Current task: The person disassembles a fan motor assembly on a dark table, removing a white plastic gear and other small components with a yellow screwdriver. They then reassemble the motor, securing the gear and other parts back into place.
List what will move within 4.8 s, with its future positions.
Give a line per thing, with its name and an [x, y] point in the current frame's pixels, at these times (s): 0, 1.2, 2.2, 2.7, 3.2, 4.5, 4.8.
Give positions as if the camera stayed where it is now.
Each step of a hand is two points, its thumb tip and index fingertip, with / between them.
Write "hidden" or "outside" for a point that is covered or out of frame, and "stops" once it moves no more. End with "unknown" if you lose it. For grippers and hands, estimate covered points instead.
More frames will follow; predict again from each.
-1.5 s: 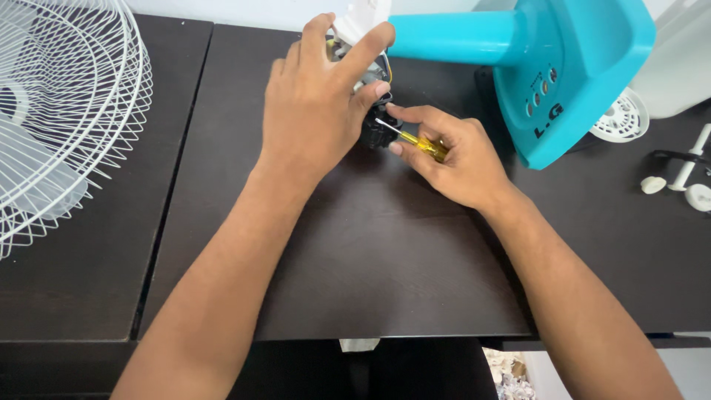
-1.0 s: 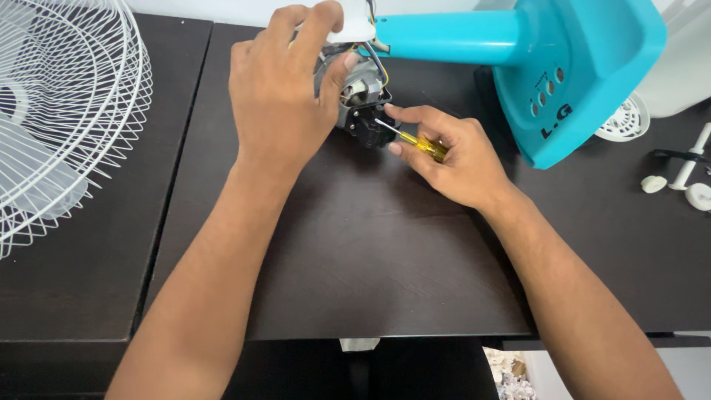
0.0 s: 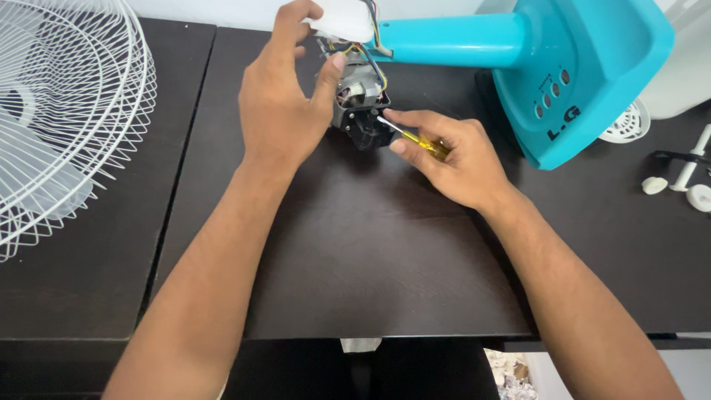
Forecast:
yellow screwdriver: [420, 141] [403, 102] [415, 70] [418, 93] [397, 67] [417, 86] [420, 88]
left hand: [340, 60]/[314, 17] [362, 73]/[339, 29] [360, 76]/[352, 34] [358, 75]/[350, 32] [356, 76]/[347, 35] [355, 73]/[320, 16] [334, 54]/[310, 22]
right hand: [398, 144]/[392, 115] [397, 106]/[393, 74] [414, 80]/[412, 50] [410, 85]/[404, 66] [399, 79]/[396, 46] [409, 74]/[409, 60] [414, 75]/[413, 68]

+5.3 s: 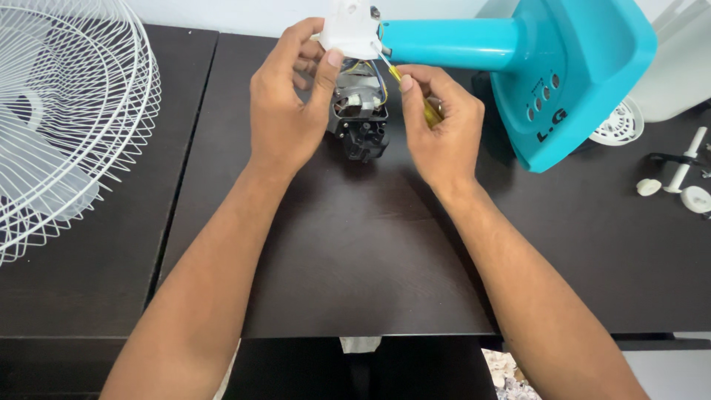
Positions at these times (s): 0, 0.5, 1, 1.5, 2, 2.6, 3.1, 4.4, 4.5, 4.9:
yellow screwdriver: [413, 91] [424, 88] [439, 66] [432, 63] [449, 57] [443, 64] [436, 67] [406, 94] [404, 97] [396, 105]
left hand: [339, 53]/[324, 26] [379, 85]/[376, 62] [330, 43]/[322, 30] [333, 48]/[320, 39] [270, 23]/[274, 5] [317, 42]/[338, 58] [367, 93]/[336, 90] [370, 109]/[353, 115] [372, 120]/[358, 115] [374, 114]/[363, 122]
right hand: [406, 77]/[400, 70] [416, 73]/[416, 63] [435, 62]/[435, 45] [431, 64]/[429, 45] [446, 57]/[450, 48] [442, 61]/[444, 58] [434, 66]/[437, 61] [385, 93]/[386, 104] [382, 97]/[382, 109] [376, 107]/[376, 123]

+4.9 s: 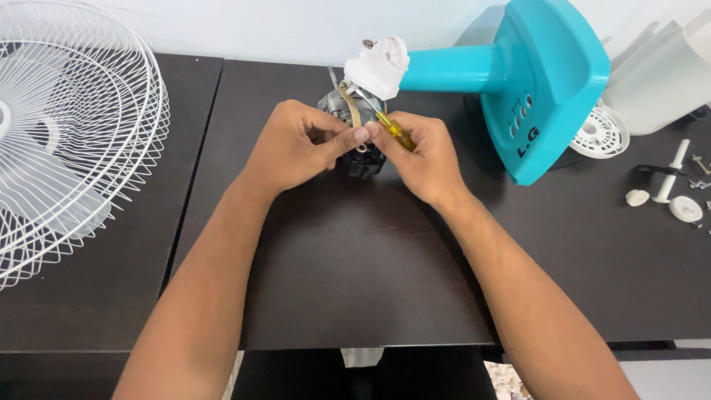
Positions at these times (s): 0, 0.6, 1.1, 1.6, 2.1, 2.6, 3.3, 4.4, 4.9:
yellow screwdriver: [390, 124] [413, 108] [399, 118] [416, 100] [413, 105] [410, 108] [410, 104] [405, 106] [419, 102]
left hand: [369, 134]/[359, 141] [370, 127]/[361, 147] [366, 122]/[355, 150] [367, 122]/[352, 154] [363, 119]/[346, 153] [368, 146]/[344, 151] [351, 153]/[340, 154] [355, 153]/[341, 150] [349, 142]/[341, 140]
right hand: [371, 127]/[372, 142] [390, 106]/[393, 117] [374, 116]/[376, 106] [384, 94]/[403, 94] [382, 101]/[402, 98] [382, 99]/[401, 93] [382, 96]/[398, 95] [378, 98]/[393, 87] [394, 93]/[398, 89]

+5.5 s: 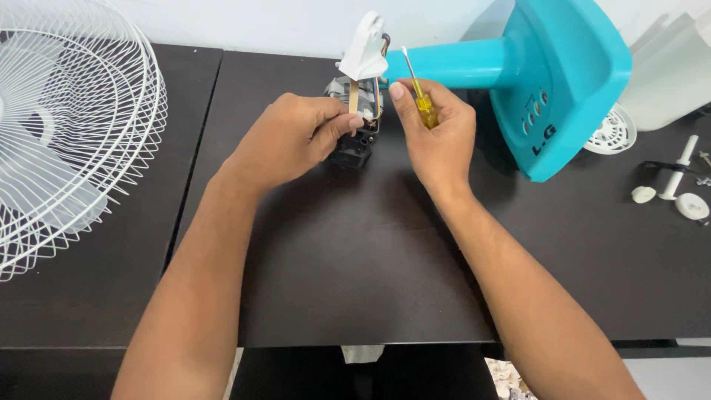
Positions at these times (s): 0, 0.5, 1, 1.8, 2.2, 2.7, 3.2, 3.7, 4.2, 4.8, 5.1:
yellow screwdriver: [421, 97] [421, 95] [421, 96] [415, 99] [413, 99] [413, 101] [415, 99] [428, 94] [413, 102] [409, 105] [408, 107]
left hand: [359, 121]/[340, 133] [346, 126]/[348, 145] [347, 130]/[339, 137] [348, 128]/[342, 133] [354, 124]/[342, 129] [350, 129]/[337, 132] [350, 132]/[326, 131] [334, 97]/[317, 117] [349, 128]/[329, 122] [374, 126]/[336, 130] [373, 123]/[335, 133]
right hand: [397, 88]/[399, 87] [398, 86]/[399, 91] [397, 87]/[397, 93] [391, 93]/[402, 77] [390, 93]/[402, 79] [391, 95]/[401, 82] [393, 93]/[403, 82] [405, 89]/[402, 85] [395, 99]/[393, 99] [391, 103]/[391, 102] [390, 106]/[390, 104]

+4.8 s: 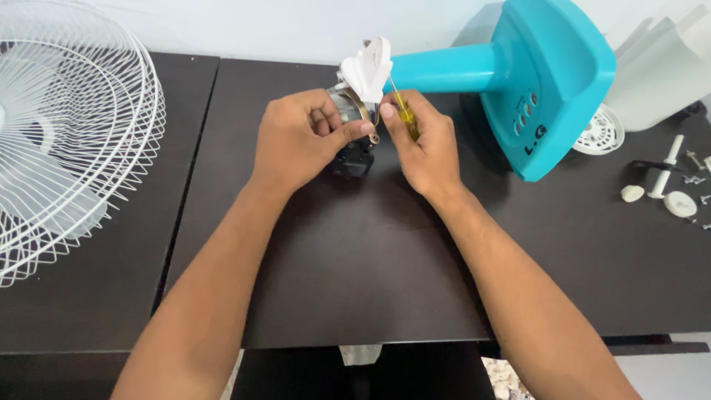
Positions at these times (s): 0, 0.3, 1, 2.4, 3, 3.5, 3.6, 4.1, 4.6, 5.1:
yellow screwdriver: [402, 108] [401, 110] [400, 111] [461, 91] [457, 103] [473, 145] [476, 161] [560, 241] [691, 229] [709, 218]
left hand: [368, 128]/[331, 133] [367, 125]/[330, 136] [371, 121]/[345, 137] [458, 124]/[443, 130] [471, 141]/[450, 130] [468, 144]/[463, 132] [475, 154]/[472, 143] [494, 195]/[488, 192] [491, 196]/[485, 195] [488, 196]/[483, 194]
right hand: [384, 106]/[384, 104] [383, 108]/[383, 107] [381, 111]/[381, 110] [446, 86]/[441, 81] [445, 102]/[433, 119] [464, 146]/[448, 154] [465, 163]/[453, 170] [540, 238]/[526, 233] [668, 214]/[655, 221] [685, 208]/[701, 208]

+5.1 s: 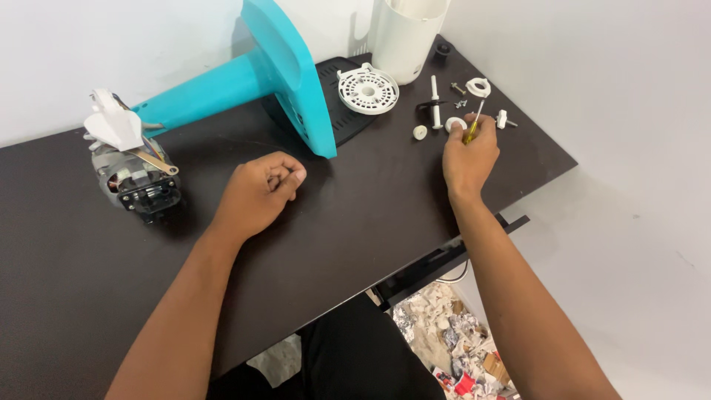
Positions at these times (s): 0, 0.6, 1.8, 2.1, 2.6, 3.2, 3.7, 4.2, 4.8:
yellow screwdriver: [473, 128] [459, 129] [219, 165] [192, 149] [223, 132] [220, 125] [220, 121] [209, 140] [208, 132]
fan motor assembly with white bracket: [132, 166] [132, 166] [132, 166] [132, 166] [132, 166] [130, 151] [148, 150] [154, 149] [158, 151]
round white plastic gear: [455, 126] [447, 130] [184, 113] [176, 101] [197, 98] [175, 123] [168, 137] [165, 163] [146, 154]
left hand: [301, 176]/[300, 176] [301, 175]/[300, 178] [285, 154]/[285, 141] [276, 157]/[279, 146] [267, 193]/[274, 172] [84, 137]/[80, 143] [139, 188]/[112, 165] [133, 166]/[122, 161] [123, 157]/[121, 149]
right hand: [457, 127]/[467, 122] [448, 136]/[448, 132] [203, 148]/[188, 150] [183, 133]/[177, 140] [211, 119]/[201, 120] [197, 125]/[196, 132] [184, 135]/[199, 143] [176, 156]/[186, 161] [170, 149]/[180, 146]

